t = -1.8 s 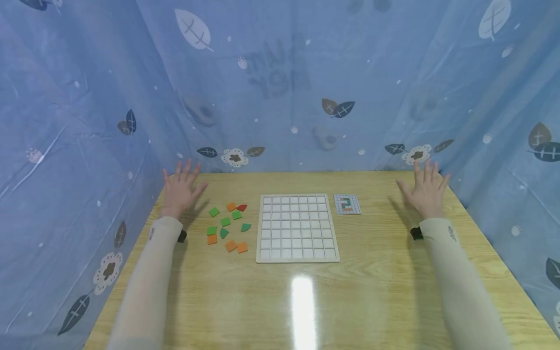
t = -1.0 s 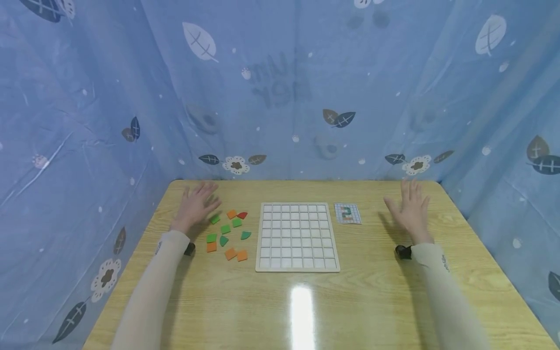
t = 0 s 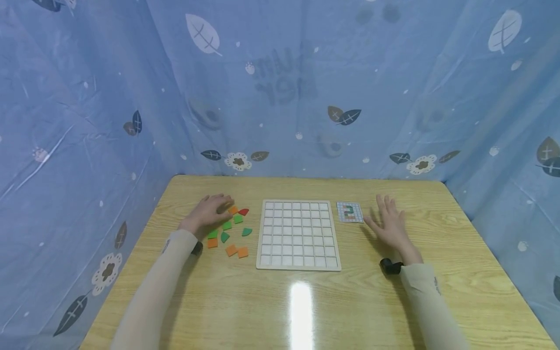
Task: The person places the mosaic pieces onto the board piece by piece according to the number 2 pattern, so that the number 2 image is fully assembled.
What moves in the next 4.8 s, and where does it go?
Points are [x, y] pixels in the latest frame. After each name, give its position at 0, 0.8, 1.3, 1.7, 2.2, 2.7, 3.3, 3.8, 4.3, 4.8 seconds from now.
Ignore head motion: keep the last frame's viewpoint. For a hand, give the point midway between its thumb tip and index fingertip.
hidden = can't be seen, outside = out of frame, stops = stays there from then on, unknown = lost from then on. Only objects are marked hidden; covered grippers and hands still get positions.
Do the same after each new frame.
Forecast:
orange square tile: [233, 210] [233, 210] [233, 209] [233, 207] [236, 205] [246, 206] [258, 206] [266, 207] [275, 208] [283, 210]
left hand: [232, 208] [233, 212] [233, 211] [232, 210] [236, 206] [245, 207] [258, 208] [267, 209] [275, 210] [284, 212]
right hand: [375, 208] [354, 226] [346, 236] [342, 242] [340, 244] unknown

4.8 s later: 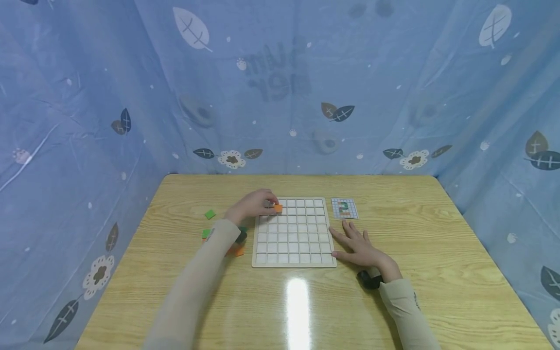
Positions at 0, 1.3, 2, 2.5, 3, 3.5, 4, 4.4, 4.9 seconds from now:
left hand: [279, 210] [283, 212] [282, 211] [276, 208] [266, 206] [253, 204] [242, 204] [233, 206] [224, 210]

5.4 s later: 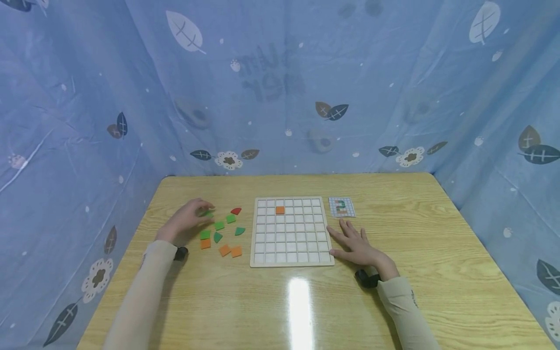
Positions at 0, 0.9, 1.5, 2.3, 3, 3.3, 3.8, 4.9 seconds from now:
light green square tile: [207, 216] [208, 215] [208, 215] [217, 209] [229, 206] [234, 206] [241, 206] [262, 204]
left hand: [214, 214] [208, 216] [209, 216] [217, 210] [230, 207] [235, 207] [242, 206] [264, 206]

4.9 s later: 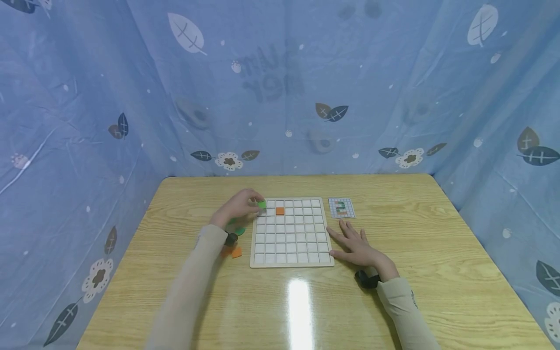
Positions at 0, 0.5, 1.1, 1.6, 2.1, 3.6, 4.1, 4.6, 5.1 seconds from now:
light green square tile: [262, 204] [272, 207] [280, 208] [284, 209] [288, 210] stops
left hand: [264, 206] [273, 208] [282, 209] [287, 211] [291, 212] [291, 212] [286, 209] [278, 208] [269, 210]

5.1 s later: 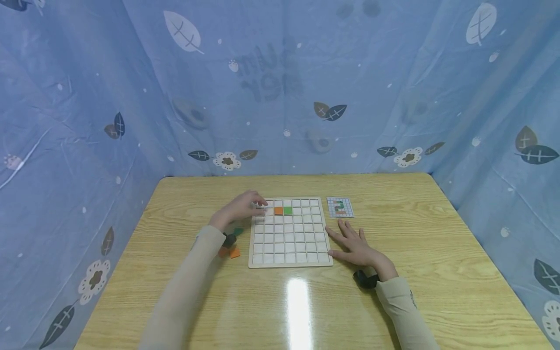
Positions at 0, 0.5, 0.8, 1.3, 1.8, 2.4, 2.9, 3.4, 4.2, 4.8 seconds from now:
left hand: [267, 210] [258, 216] [253, 217] [244, 221] [239, 227] [237, 232] [238, 235] [239, 236] [243, 235] [244, 234]

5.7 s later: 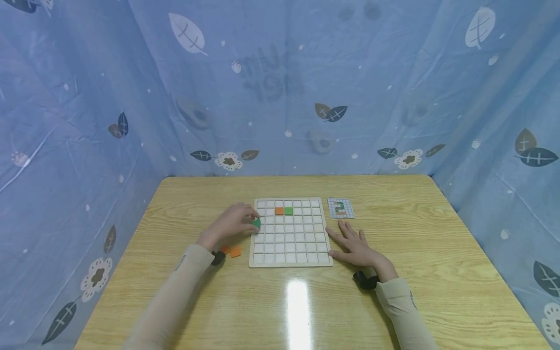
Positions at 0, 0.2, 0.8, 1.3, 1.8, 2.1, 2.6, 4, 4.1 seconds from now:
dark green quarter-circle tile: [256, 224] [261, 222] [270, 220] [277, 216] [283, 213] [287, 212] [292, 211] stops
left hand: [260, 226] [264, 225] [274, 222] [281, 218] [287, 216] [290, 215] [296, 213] stops

